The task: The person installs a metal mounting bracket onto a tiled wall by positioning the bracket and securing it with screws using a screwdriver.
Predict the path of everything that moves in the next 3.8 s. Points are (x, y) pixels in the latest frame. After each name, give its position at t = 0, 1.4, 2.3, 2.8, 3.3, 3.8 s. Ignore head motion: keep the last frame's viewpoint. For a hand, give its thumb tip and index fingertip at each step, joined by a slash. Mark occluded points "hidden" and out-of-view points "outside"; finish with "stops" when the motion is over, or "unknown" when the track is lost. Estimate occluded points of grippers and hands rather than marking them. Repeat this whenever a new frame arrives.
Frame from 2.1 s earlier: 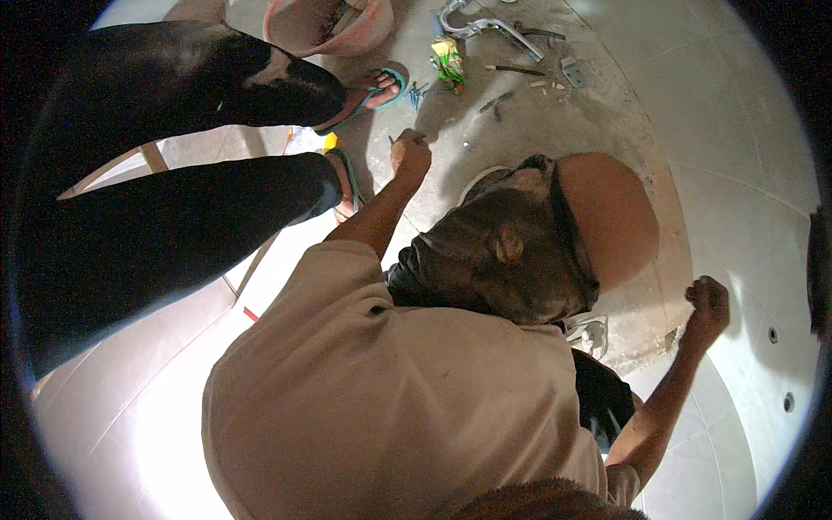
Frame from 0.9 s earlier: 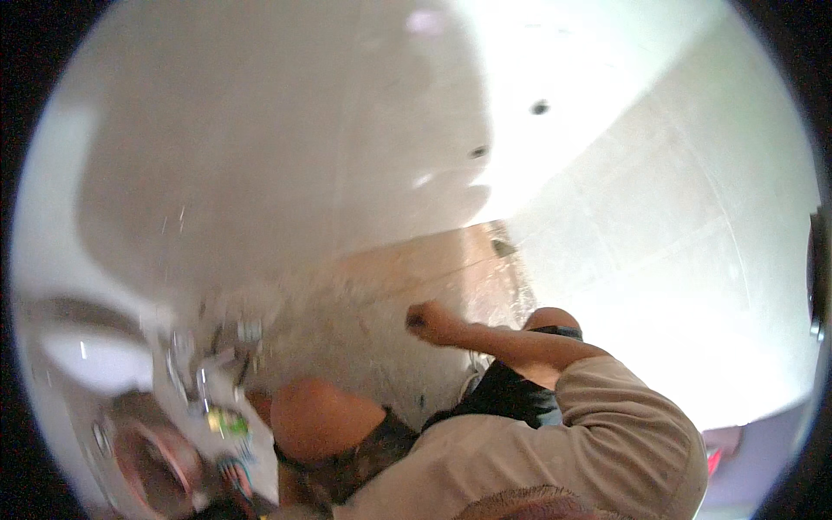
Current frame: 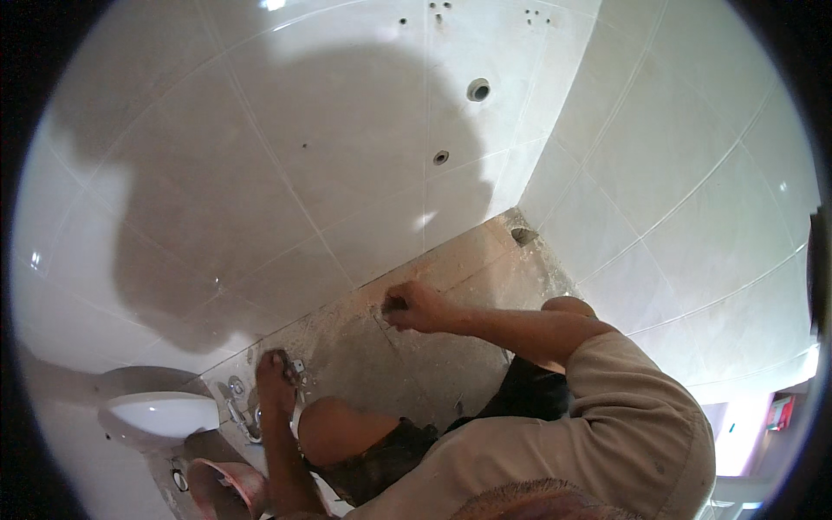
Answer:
small plastic wall plug: hidden (416, 16) (412, 14) (416, 3) (409, 1) hidden
left hand: (281, 364)/(283, 360) (309, 271)/(304, 260) (312, 276)/(310, 262) (306, 277)/(305, 266) (304, 277)/(304, 266) (319, 282)/(320, 271)
right hand: (380, 319)/(384, 315) (427, 22)/(432, 24) (420, 18)/(426, 16) (417, 7)/(427, 9) outside/(413, 4) outside/(417, 5)

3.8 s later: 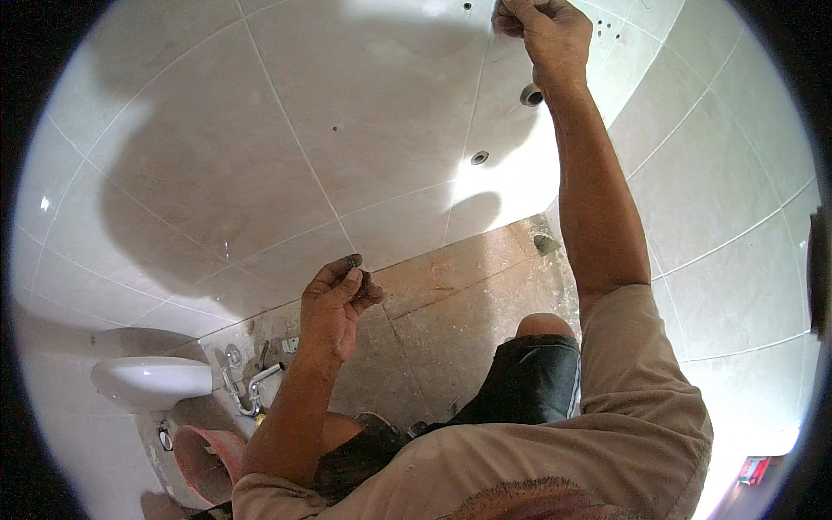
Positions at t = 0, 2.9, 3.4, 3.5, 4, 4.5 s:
left hand: (355, 272)/(357, 259) (305, 273)/(303, 255) (344, 262)/(352, 252) (363, 258)/(371, 254) (373, 254)/(371, 257) (368, 254)/(363, 259)
right hand: outside/(512, 5) (460, 392)/(456, 390) (403, 321)/(402, 315) (387, 272)/(385, 266) (429, 200)/(432, 197) (596, 18)/(595, 22)

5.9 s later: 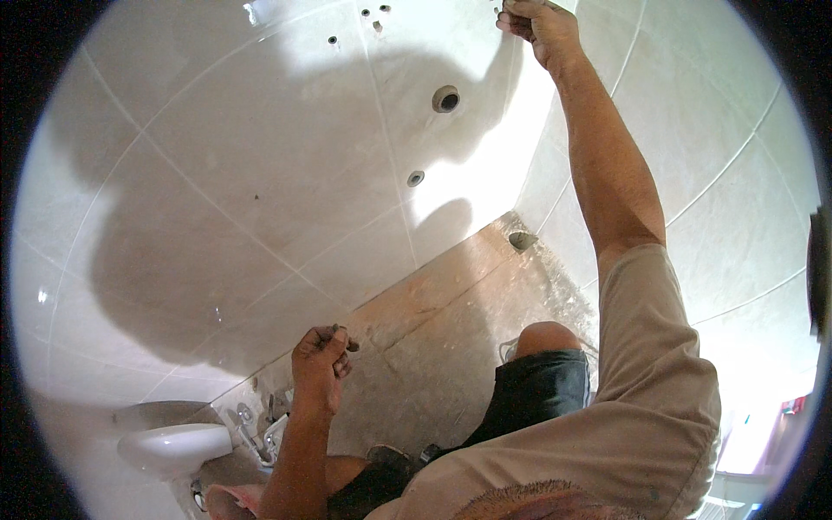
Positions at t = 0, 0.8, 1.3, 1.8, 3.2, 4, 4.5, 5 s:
small plastic wall plug: hidden (390, 309) (500, 41) (494, 11) hidden hidden hidden hidden
small plastic wall plug: hidden hidden hidden hidden hidden (329, 231) (385, 22) (379, 22)
left hand: (343, 332)/(340, 335) (382, 316)/(388, 323) (357, 324)/(369, 328) (331, 339)/(341, 342) (349, 329)/(364, 326) (323, 309)/(337, 299) (305, 341)/(320, 335) (304, 342)/(317, 339)
right hand: (512, 3)/(508, 3) (404, 259)/(393, 251) (502, 52)/(498, 57) (497, 12)/(504, 19) (482, 13)/(481, 15) (351, 231)/(350, 223) (397, 28)/(408, 32) (386, 21)/(405, 26)

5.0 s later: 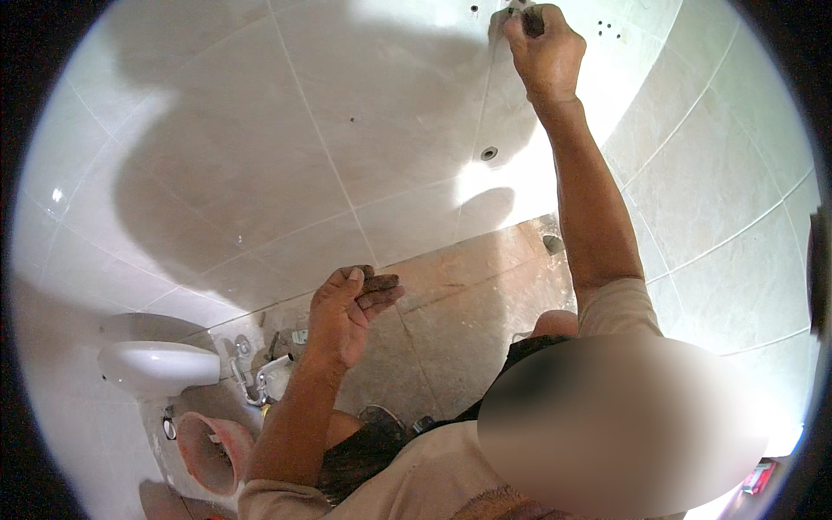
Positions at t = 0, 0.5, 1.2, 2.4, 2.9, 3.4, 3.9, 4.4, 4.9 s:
left hand: (358, 271)/(369, 272) (363, 274)/(374, 275) (373, 271)/(385, 274) (367, 267)/(379, 271) (296, 248)/(307, 244) (193, 278)/(191, 270) (373, 439)/(373, 444) (311, 438)/(309, 440) (298, 424)/(298, 424)
right hand: (517, 14)/(531, 24) (515, 13)/(514, 20) (522, 17)/(520, 21) (446, 69)/(467, 33) (522, 252)/(525, 242) (516, 268)/(517, 262) (503, 319)/(495, 312) (473, 340)/(465, 334) (454, 326)/(452, 320)

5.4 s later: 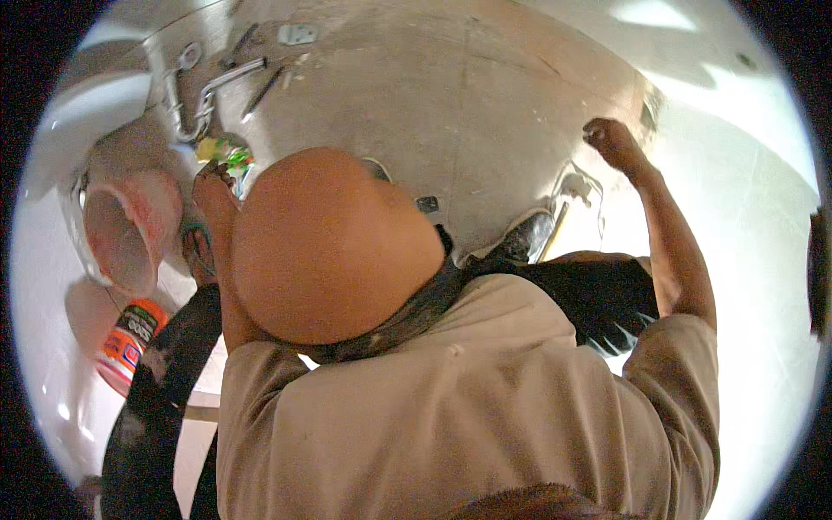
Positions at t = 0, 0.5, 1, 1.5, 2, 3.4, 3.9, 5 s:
metal mounting bracket: (296, 34) (296, 34) (296, 34) (344, 11) (693, 8) hidden hidden hidden
left hand: (246, 140)/(249, 136) (266, 98)/(272, 90) (305, 40)/(291, 39) (340, 5)/outside unknown
right hand: (588, 140)/(590, 134) (477, 198)/(476, 185) (495, 152)/(501, 151) (634, 82)/(630, 70) (689, 111)/(682, 82) unknown

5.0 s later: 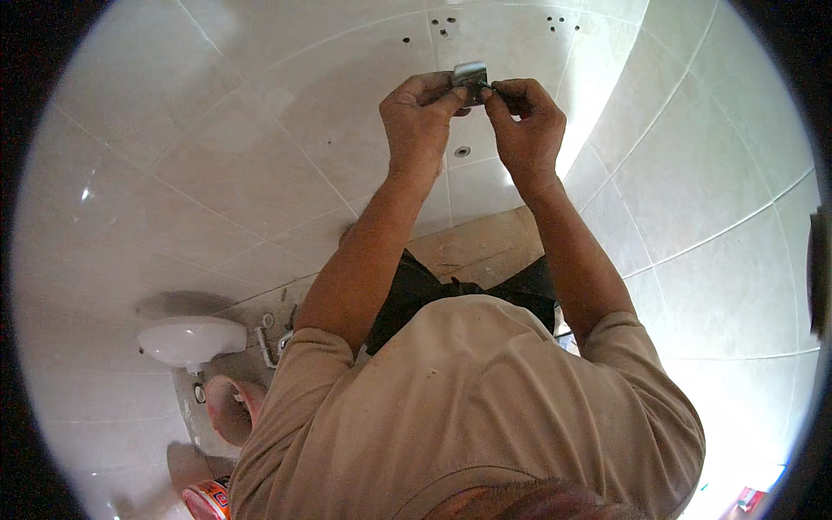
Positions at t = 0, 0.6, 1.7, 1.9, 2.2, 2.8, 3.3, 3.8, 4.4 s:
metal mounting bracket: (471, 82) (453, 43) (464, 53) (461, 57) (458, 51) (459, 50) (452, 24) (444, 19) (460, 17)
metal screw: (487, 87) (481, 45) (459, 41) (456, 41) (451, 36) hidden hidden (450, 35) hidden
left hand: (469, 92)/(458, 79) (441, 43)/(437, 43) (442, 59)/(440, 47) (438, 58)/(440, 49) (436, 54)/(438, 43) (433, 52)/(435, 41) (435, 26)/(429, 16) (428, 18)/outside (439, 33)/outside
right hand: (489, 91)/(497, 92) (479, 52)/(487, 50) (464, 66)/(470, 63) (462, 62)/(468, 57) (461, 57)/(464, 51) (460, 58)/(463, 53) (449, 45)/(458, 41) (453, 38)/(463, 34) (488, 38)/(500, 25)

